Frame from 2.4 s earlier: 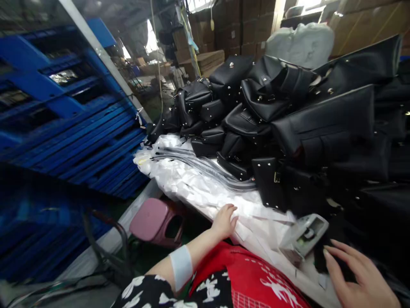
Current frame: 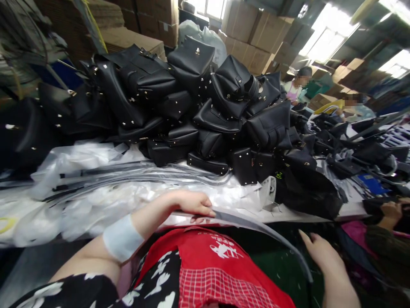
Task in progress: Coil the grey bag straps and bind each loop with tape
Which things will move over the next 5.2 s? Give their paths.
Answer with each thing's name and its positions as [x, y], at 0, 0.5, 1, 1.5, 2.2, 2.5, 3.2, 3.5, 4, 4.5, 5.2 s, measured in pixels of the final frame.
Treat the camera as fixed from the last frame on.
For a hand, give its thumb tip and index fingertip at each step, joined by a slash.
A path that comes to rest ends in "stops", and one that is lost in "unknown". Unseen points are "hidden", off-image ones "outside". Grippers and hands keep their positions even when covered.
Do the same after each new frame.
grey plastic-sleeved strap: [250, 222] [231, 222] [231, 209] [223, 192] [244, 199] [246, 194] [234, 201] [228, 197] [233, 201] [224, 165] [223, 194]
left hand: [220, 219]/[207, 225] [218, 225]/[210, 228] [197, 215]/[193, 226] [211, 147]/[218, 142] [241, 213]/[233, 219] [242, 188]/[246, 199] [234, 187]/[243, 206] [230, 197]/[224, 196] [238, 183]/[233, 214] [215, 147]/[224, 169] [225, 178]/[211, 203]
right hand: [287, 222]/[281, 220] [248, 216]/[252, 229] [256, 204]/[255, 210] [217, 210]/[214, 225] [248, 194]/[251, 206] unknown

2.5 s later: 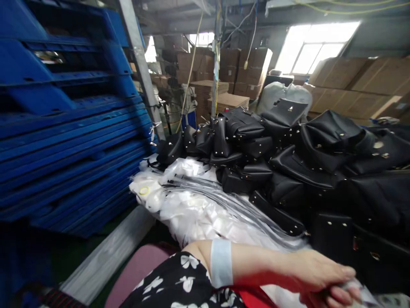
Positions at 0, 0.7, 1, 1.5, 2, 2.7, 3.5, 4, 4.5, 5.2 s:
grey plastic-sleeved strap: [354, 289] [331, 284] [319, 272] [327, 284] [316, 224] [310, 262] [305, 257] [303, 266] [309, 260] [301, 277]
left hand: [344, 274]/[351, 298] [334, 263]/[348, 304] [324, 274]/[310, 267] [345, 262]/[334, 302] [312, 201]/[328, 232] [319, 243]/[294, 264] [318, 274]/[293, 263] [316, 252]/[296, 267] [304, 228]/[310, 252] [307, 260]/[307, 264]

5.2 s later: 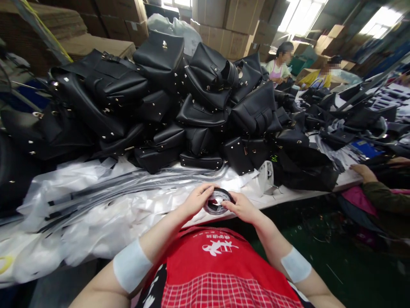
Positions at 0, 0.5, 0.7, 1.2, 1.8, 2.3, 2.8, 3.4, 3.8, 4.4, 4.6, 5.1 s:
grey plastic-sleeved strap: [218, 201] [212, 227] [210, 225] [217, 223] [216, 223] [217, 223] [217, 223] [217, 224] [218, 225] [215, 226] [213, 226] [214, 233]
white paper strip: hidden hidden hidden hidden hidden hidden hidden [241, 194] [250, 197] [233, 217] [221, 220] [219, 218]
left hand: [216, 189]/[219, 189] [216, 211]/[220, 215] [214, 208]/[217, 213] [223, 205]/[223, 211] [224, 208]/[224, 212] [225, 206]/[224, 211] [225, 206]/[223, 211] [225, 207]/[225, 212] [224, 209]/[225, 213] [219, 206]/[223, 212] [216, 207]/[221, 211] [217, 213]/[221, 223]
right hand: [221, 204]/[218, 200] [228, 209]/[227, 220] [252, 204]/[252, 204] [261, 202]/[260, 203] [251, 203]/[251, 205] [248, 204]/[249, 206] [248, 204]/[247, 204] [250, 199]/[250, 200] [258, 201]/[255, 199] [241, 218]/[234, 217] [230, 223]/[225, 220] [219, 212]/[223, 214]

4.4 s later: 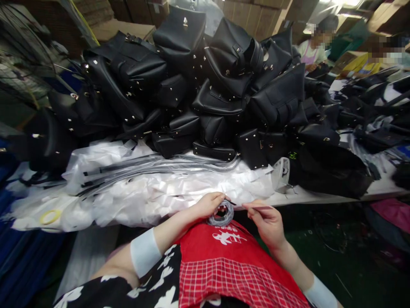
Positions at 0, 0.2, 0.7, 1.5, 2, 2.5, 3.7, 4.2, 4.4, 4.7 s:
grey plastic-sleeved strap: [221, 213] [219, 213] [220, 219] [222, 218] [223, 218] [219, 210] [265, 190] [274, 183] [277, 180] [282, 175]
white paper strip: [241, 207] [227, 208] [226, 207] [227, 198] [229, 203] [227, 201] [265, 185] [274, 180] [277, 178] [283, 174]
piece of clear tape: hidden hidden hidden hidden hidden hidden hidden hidden [290, 188] [298, 193]
left hand: [227, 195]/[230, 201] [224, 196]/[228, 201] [225, 201]/[227, 211] [226, 202]/[227, 207] [227, 209]/[223, 202] [228, 201]/[229, 198] [272, 184]/[261, 185] unknown
right hand: [248, 210]/[242, 207] [237, 212]/[232, 209] [227, 201]/[230, 204] [229, 198]/[231, 205] [227, 205]/[226, 207] [232, 217]/[225, 194] [287, 179]/[284, 181] [289, 182]/[288, 185] [288, 186]/[288, 190] [294, 191]/[299, 197]

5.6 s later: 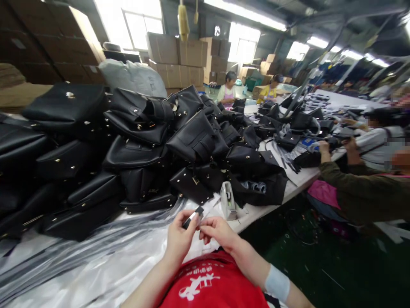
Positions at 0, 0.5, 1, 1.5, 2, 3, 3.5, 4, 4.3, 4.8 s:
grey plastic-sleeved strap: [194, 219] [207, 219] [260, 184] hidden hidden hidden hidden hidden hidden hidden
grey plastic-sleeved strap: hidden hidden hidden hidden hidden [124, 223] [109, 238] [102, 233] [138, 267] [215, 274]
white paper strip: [194, 217] [207, 227] [255, 188] hidden hidden hidden hidden hidden hidden hidden
right hand: [197, 228]/[195, 233] [198, 226]/[203, 229] [250, 190]/[253, 188] [268, 186]/[267, 185] [211, 222]/[214, 222] [209, 235]/[214, 238] [185, 251]/[191, 253] [200, 244]/[206, 246] [177, 227]/[170, 243] [242, 208]/[238, 213]

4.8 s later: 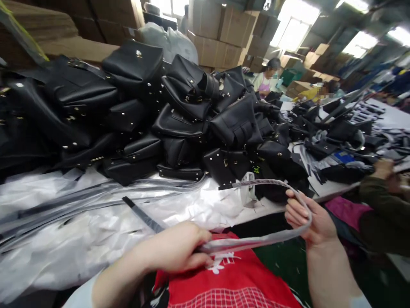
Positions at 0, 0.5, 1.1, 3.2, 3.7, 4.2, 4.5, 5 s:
grey plastic-sleeved strap: [269, 239] [274, 233] [247, 227] [258, 198] [257, 190] [265, 199] [255, 188] [249, 175]
left hand: [210, 265]/[203, 259] [227, 240]/[216, 249] [225, 234]/[221, 244] [257, 194]/[254, 186] [273, 196]/[267, 196] [264, 182]/[272, 209] [265, 199]/[256, 196] [240, 160]/[252, 175]
right hand: [296, 195]/[289, 198] [350, 235]/[347, 233] [274, 217]/[281, 230] unknown

